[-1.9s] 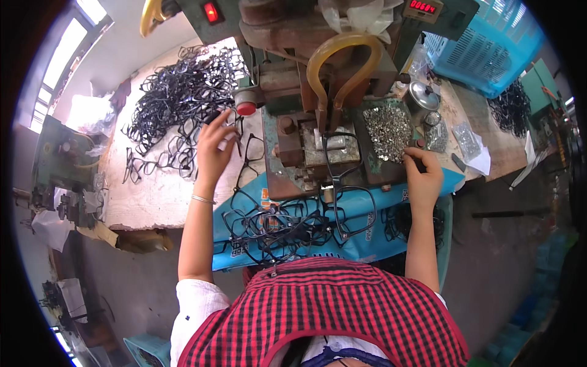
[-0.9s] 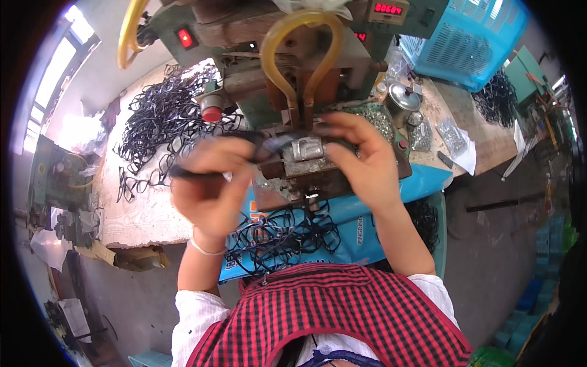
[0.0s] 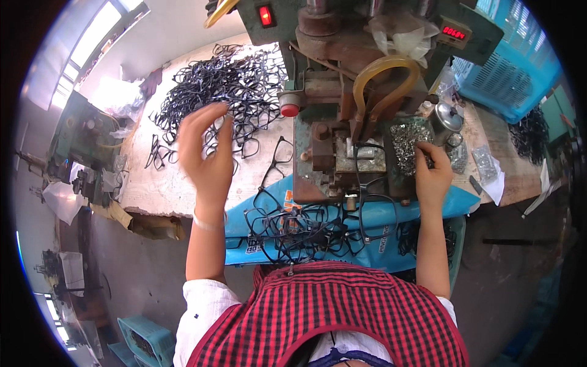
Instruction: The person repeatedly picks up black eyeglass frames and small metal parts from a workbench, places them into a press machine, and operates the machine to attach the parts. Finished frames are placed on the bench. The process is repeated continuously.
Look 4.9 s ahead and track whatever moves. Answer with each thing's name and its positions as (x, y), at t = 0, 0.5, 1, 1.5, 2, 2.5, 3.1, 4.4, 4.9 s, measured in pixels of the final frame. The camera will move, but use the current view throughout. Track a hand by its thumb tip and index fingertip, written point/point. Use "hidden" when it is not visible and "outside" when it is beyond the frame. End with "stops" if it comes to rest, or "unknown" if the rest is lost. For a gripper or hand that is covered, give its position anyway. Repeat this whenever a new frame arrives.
black eyeglass frame: hidden (259, 135) (249, 126) (348, 177) (372, 180) (368, 191) (368, 191) hidden hidden
black eyeglass frame: hidden hidden hidden hidden hidden hidden (229, 133) (363, 187) (369, 156)
bunch of black eyeglass frames: (301, 231) (301, 231) (301, 231) (301, 231) (301, 231) (301, 231) (301, 231) (301, 231) (315, 250)
left hand: (228, 119)/(224, 111) (260, 141)/(263, 135) (229, 131)/(228, 120) (341, 194)/(342, 188) (354, 212)/(358, 206) (236, 107)/(246, 95) (234, 129)/(233, 121) (360, 177)/(374, 188) (278, 231)/(257, 222)
right hand: (419, 151)/(420, 145) (420, 172)/(421, 164) (365, 138)/(378, 108) (400, 148)/(404, 133) (416, 151)/(420, 147) (416, 149)/(417, 145) (403, 144)/(404, 136) (419, 156)/(424, 154) (419, 149)/(421, 146)

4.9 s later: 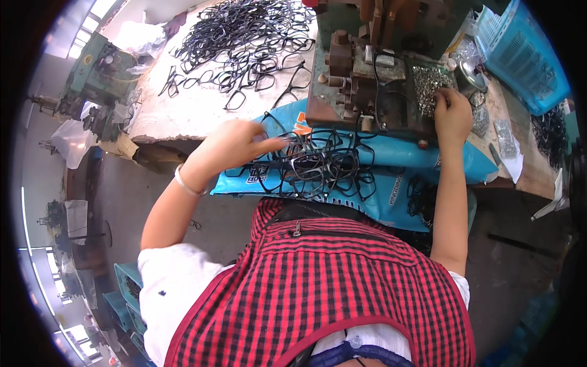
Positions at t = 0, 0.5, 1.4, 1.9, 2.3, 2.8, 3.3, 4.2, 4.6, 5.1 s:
black eyeglass frame: (293, 87) (293, 87) (228, 18) (375, 102) (389, 110) (393, 111) (393, 111) hidden hidden hidden
black eyeglass frame: hidden hidden hidden hidden hidden hidden (241, 69) (294, 23) (386, 104) (389, 109)
bunch of black eyeglass frames: (321, 165) (392, 195) hidden hidden hidden hidden hidden hidden hidden hidden
left hand: (283, 147)/(263, 141) (383, 249)/(378, 219) (266, 1)/outside (370, 81)/(393, 108) (382, 81)/(402, 104) (331, 173)/(330, 141) (244, 59)/(241, 63) (310, 19)/(293, 9) (373, 104)/(379, 101) (241, 71)/(235, 58)
right hand: (439, 93)/(441, 91) (434, 84)/(434, 79) (377, 50)/(391, 30) (431, 105)/(437, 99) (439, 91)/(443, 90) (438, 85)/(440, 81) (442, 109)/(442, 104) (383, 63)/(391, 37) (427, 99)/(431, 93) (461, 104)/(461, 100)

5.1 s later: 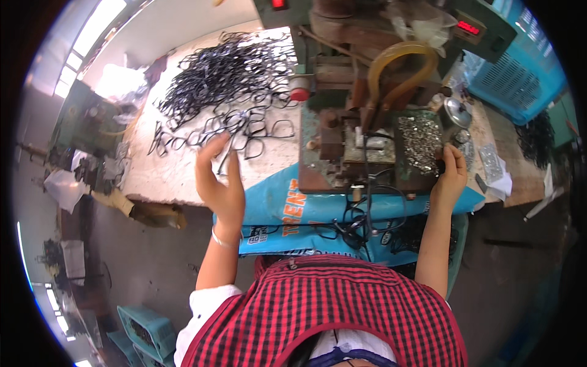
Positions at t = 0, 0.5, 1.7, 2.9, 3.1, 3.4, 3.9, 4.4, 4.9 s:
black eyeglass frame: (271, 130) (262, 128) (282, 104) (283, 82) (282, 68) (360, 172) (372, 175) (381, 179) (379, 181)
left hand: (232, 152)/(224, 141) (263, 137)/(266, 131) (256, 104)/(249, 95) (267, 88)/(252, 80) (274, 76)/(256, 72) (354, 190)/(355, 186) (366, 192)/(371, 191) (368, 195)/(370, 191) (247, 93)/(249, 85)
right hand: (446, 150)/(446, 146) (425, 154)/(425, 147) (372, 127)/(378, 107) (365, 130)/(382, 108) (366, 131)/(383, 104) (412, 144)/(414, 129) (402, 122)/(404, 122) (438, 128)/(439, 124) (431, 136)/(434, 130)

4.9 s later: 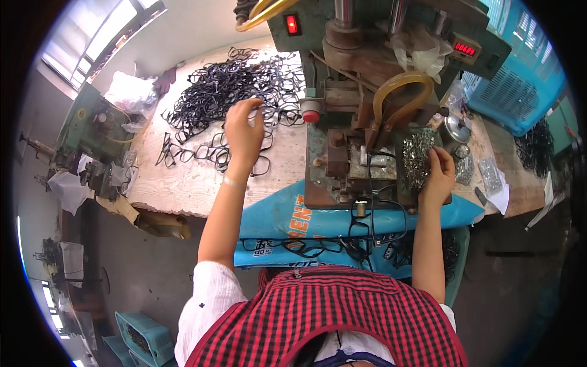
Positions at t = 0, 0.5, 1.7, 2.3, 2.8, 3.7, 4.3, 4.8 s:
black eyeglass frame: hidden (277, 140) (371, 183) (381, 195) (381, 195) hidden hidden hidden
black eyeglass frame: hidden hidden hidden hidden (215, 162) (291, 99) (377, 196) (384, 197)
left hand: (259, 111)/(260, 103) (271, 144)/(273, 139) (353, 203)/(361, 195) (317, 208)/(320, 201) (216, 171)/(219, 168) (310, 104)/(314, 91) (374, 179)/(395, 193) (327, 200)/(329, 191)
right hand: (432, 153)/(435, 147) (430, 181)/(431, 175) (413, 161)/(416, 148) (418, 149)/(419, 145) (436, 163)/(436, 157) (369, 151)/(380, 118) (423, 164)/(427, 160) (427, 155)/(429, 149)

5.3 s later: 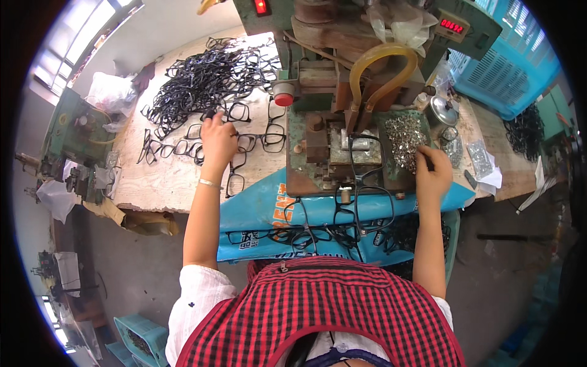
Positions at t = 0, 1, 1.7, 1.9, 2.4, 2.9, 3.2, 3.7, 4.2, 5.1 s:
black eyeglass frame: (225, 114) (259, 74) (377, 183) (366, 181) (366, 181) (366, 181) (366, 181) hidden hidden hidden
black eyeglass frame: (236, 172) (236, 172) (236, 172) (235, 172) (233, 172) (246, 142) (235, 116) (361, 183) stops
black eyeglass frame: (260, 142) (260, 142) (260, 142) (260, 142) (260, 142) (260, 142) (260, 142) (260, 142) (260, 142) (241, 118)
left hand: (230, 135)/(231, 134) (228, 84)/(224, 78) (354, 194)/(357, 192) (263, 191)/(259, 191) (223, 180)/(221, 179) (257, 140)/(254, 136) (268, 105)/(254, 82) (350, 168)/(370, 189) (349, 174)/(364, 197) (244, 119)/(240, 122)
right hand: (420, 153)/(422, 148) (353, 137)/(365, 104) (390, 128)/(393, 122) (400, 139)/(401, 132) (414, 157)/(416, 150) (362, 130)/(372, 105) (353, 129)/(368, 96) (403, 142)/(409, 131) (395, 139)/(398, 135) (402, 156)/(401, 147)

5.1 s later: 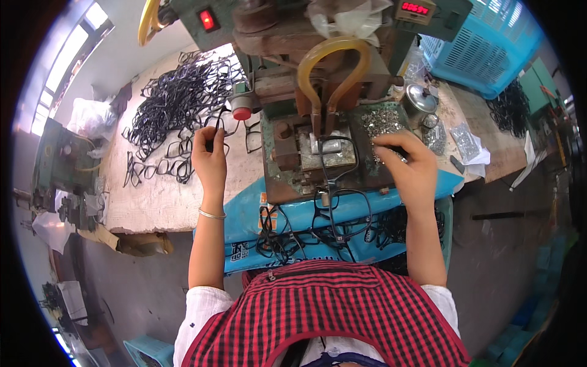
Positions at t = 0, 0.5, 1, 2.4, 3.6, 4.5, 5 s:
black eyeglass frame: (341, 185) (334, 165) hidden hidden hidden hidden hidden
black eyeglass frame: (216, 130) (217, 129) (298, 173) (340, 185) hidden hidden hidden
black eyeglass frame: (253, 133) (253, 133) (253, 133) (239, 150) (347, 181) (336, 184) (336, 184)
black eyeglass frame: hidden hidden hidden (204, 128) (204, 128) (222, 132) (223, 139)
left hand: (220, 132)/(216, 134) (197, 139)/(191, 135) (304, 181)/(296, 179) (238, 161)/(235, 157) (334, 199)/(331, 200) (223, 126)/(218, 128) (230, 149)/(230, 146)
right hand: (379, 151)/(378, 142) (330, 130)/(347, 91) (368, 138)/(372, 116) (358, 137)/(359, 128) (383, 141)/(386, 135) (406, 158)/(408, 153) (334, 134)/(346, 106)

